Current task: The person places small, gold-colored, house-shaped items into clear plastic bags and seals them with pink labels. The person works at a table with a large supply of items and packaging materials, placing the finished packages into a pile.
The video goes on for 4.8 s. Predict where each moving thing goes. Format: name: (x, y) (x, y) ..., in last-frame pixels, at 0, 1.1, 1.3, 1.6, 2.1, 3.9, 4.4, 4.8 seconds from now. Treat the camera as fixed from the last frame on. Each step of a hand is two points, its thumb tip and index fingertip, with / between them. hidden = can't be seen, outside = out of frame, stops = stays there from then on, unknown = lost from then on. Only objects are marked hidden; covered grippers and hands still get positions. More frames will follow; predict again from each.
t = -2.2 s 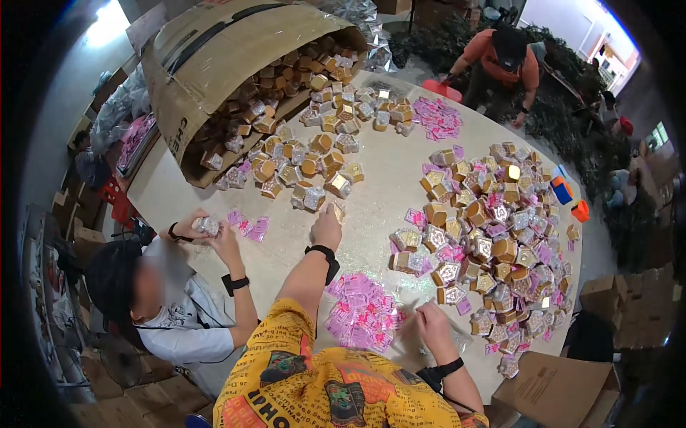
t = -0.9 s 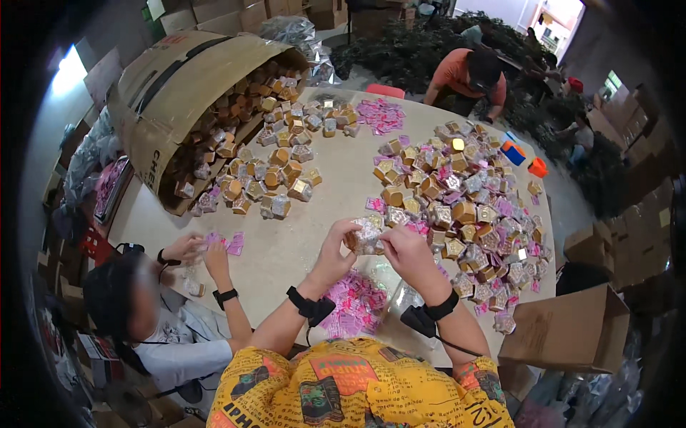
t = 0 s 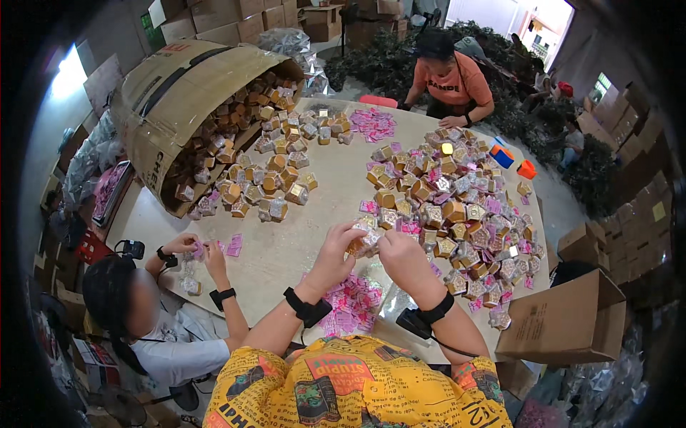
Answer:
gold house-shaped ornament: (364, 239) (450, 195) hidden hidden hidden hidden hidden hidden
pink label: hidden hidden hidden hidden (340, 262) (363, 270) (360, 270) (353, 272)
left hand: (351, 254)/(363, 233) (335, 272)/(339, 250) (330, 279)/(333, 263) (336, 282)/(340, 267) (347, 272)/(339, 258) (371, 274)/(372, 273) (366, 273)/(368, 272) (359, 271)/(363, 274)
right hand: (385, 249)/(386, 250) (449, 216)/(453, 206) (431, 268)/(434, 255) (416, 320)/(415, 316) (410, 322)/(410, 318) (397, 294)/(396, 296) (389, 290)/(389, 289) (384, 289)/(384, 291)

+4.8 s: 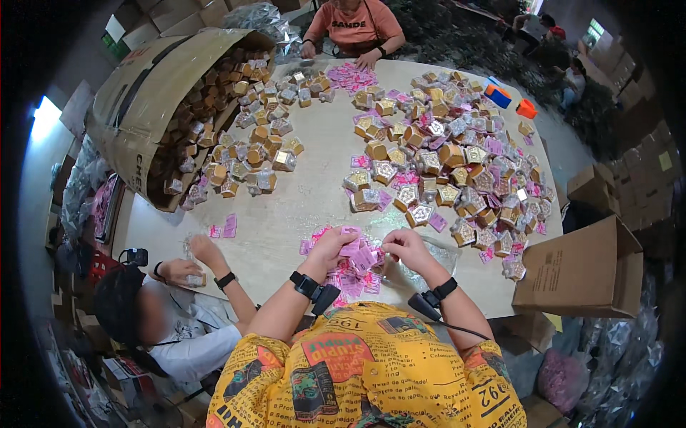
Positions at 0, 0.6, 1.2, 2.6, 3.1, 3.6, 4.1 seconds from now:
pink label: (350, 233) (349, 236) (372, 258) (378, 253) (376, 257) (380, 256) (374, 259)
left hand: (357, 232)/(361, 234) (353, 233)/(358, 233) (367, 250)/(372, 247) (375, 253)/(377, 258) (377, 254)/(378, 259) (375, 253)/(378, 245) (373, 251)/(367, 250)

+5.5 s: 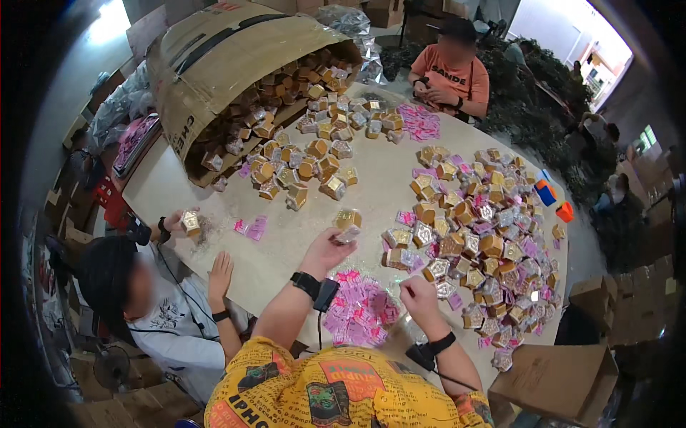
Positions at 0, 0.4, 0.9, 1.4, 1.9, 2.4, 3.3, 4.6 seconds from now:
gold house-shaped ornament: (347, 224) (399, 257) (396, 270) (398, 272) (401, 272) (402, 278) hidden hidden
left hand: (337, 230)/(344, 228) (383, 244)/(390, 240) (383, 251)/(392, 247) (385, 255)/(392, 249) (388, 257)/(392, 253) (387, 263)/(393, 265) (338, 283)/(341, 270) (365, 287)/(361, 286)
right hand: (403, 289)/(404, 287) (404, 273)/(405, 268) (402, 278)/(406, 276) (403, 282)/(408, 280) (403, 281)/(408, 280) (400, 285)/(400, 288) (417, 334)/(420, 325) (381, 316)/(385, 307)

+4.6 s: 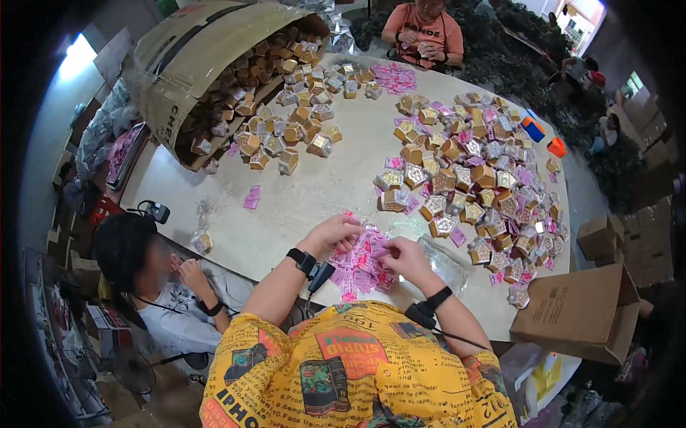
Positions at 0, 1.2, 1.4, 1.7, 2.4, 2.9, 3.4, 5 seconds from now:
gold house-shaped ornament: (287, 162) (287, 162) (287, 162) (287, 162) (287, 162) (320, 173) (361, 179) (383, 205)
pink label: (349, 219) (379, 229) (389, 246) (394, 253) hidden hidden hidden hidden
left hand: (363, 230)/(360, 232) (380, 223)/(376, 223) (386, 237)/(387, 230) (389, 242)/(389, 239) (337, 177)/(332, 172) (321, 173)/(314, 171) (351, 172)/(360, 173) (374, 197)/(374, 200)
right hand: (384, 258)/(387, 248) (396, 227)/(391, 223) (399, 235)/(397, 236) (400, 243)/(399, 244) (395, 233)/(396, 231) (396, 225)/(398, 224) (384, 194)/(387, 192) (391, 224)/(400, 229)

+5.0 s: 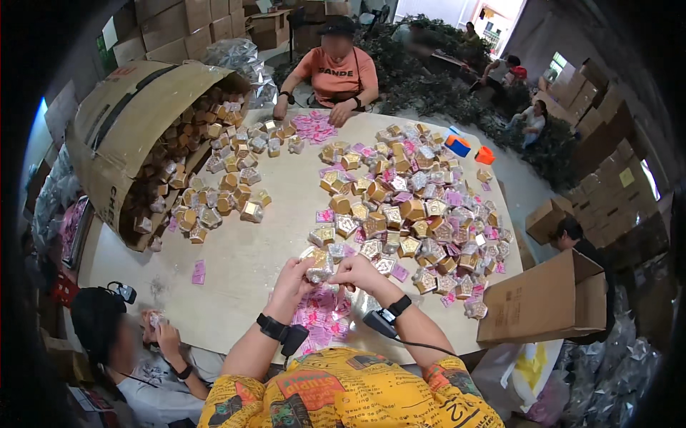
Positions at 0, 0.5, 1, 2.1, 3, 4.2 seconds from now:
gold house-shaped ornament: (318, 265) (406, 245) hidden hidden hidden hidden
pink label: hidden hidden (293, 277) (340, 290) (348, 289) (347, 304)
left hand: (309, 256)/(311, 259) (283, 279)/(276, 264) (293, 283)/(286, 272) (347, 281)/(349, 278) (344, 279)/(341, 271) (343, 296)/(339, 294)
right hand: (330, 280)/(340, 283) (403, 249)/(408, 242) (376, 318)/(375, 315) (393, 302)/(391, 300) (372, 281)/(373, 277) (354, 297)/(353, 299)

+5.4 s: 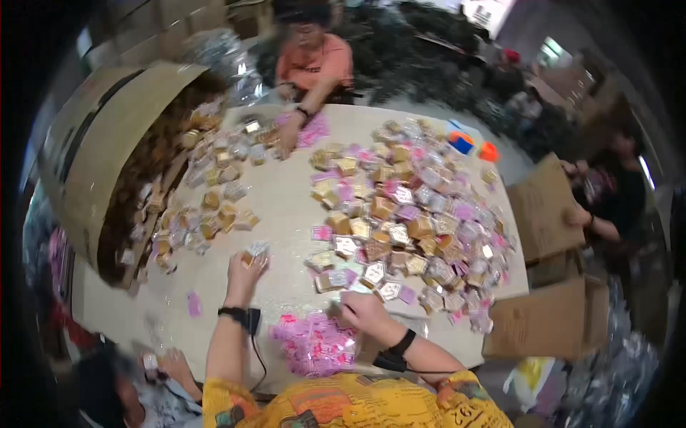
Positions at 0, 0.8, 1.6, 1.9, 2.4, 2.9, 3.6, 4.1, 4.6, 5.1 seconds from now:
gold house-shaped ornament: (255, 255) (342, 295) (350, 315) (351, 317) (343, 320) (340, 324) (339, 326) (415, 257) hidden hidden
left hand: (267, 259)/(257, 250) (325, 281)/(342, 278) (330, 289)/(348, 288) (332, 291)/(348, 289) (327, 298)/(343, 295) (328, 305)/(340, 306) (326, 307)/(336, 307) (315, 327)/(305, 302) (309, 336)/(307, 317) (311, 329)/(305, 309)
right hand: (349, 309)/(351, 306) (384, 319)/(383, 315) (380, 330)/(383, 328) (379, 332)/(385, 331) (371, 340)/(370, 334) (364, 339)/(367, 339) (360, 342)/(362, 344) (422, 276)/(424, 271) (376, 343)/(376, 339) (386, 339)/(386, 338)

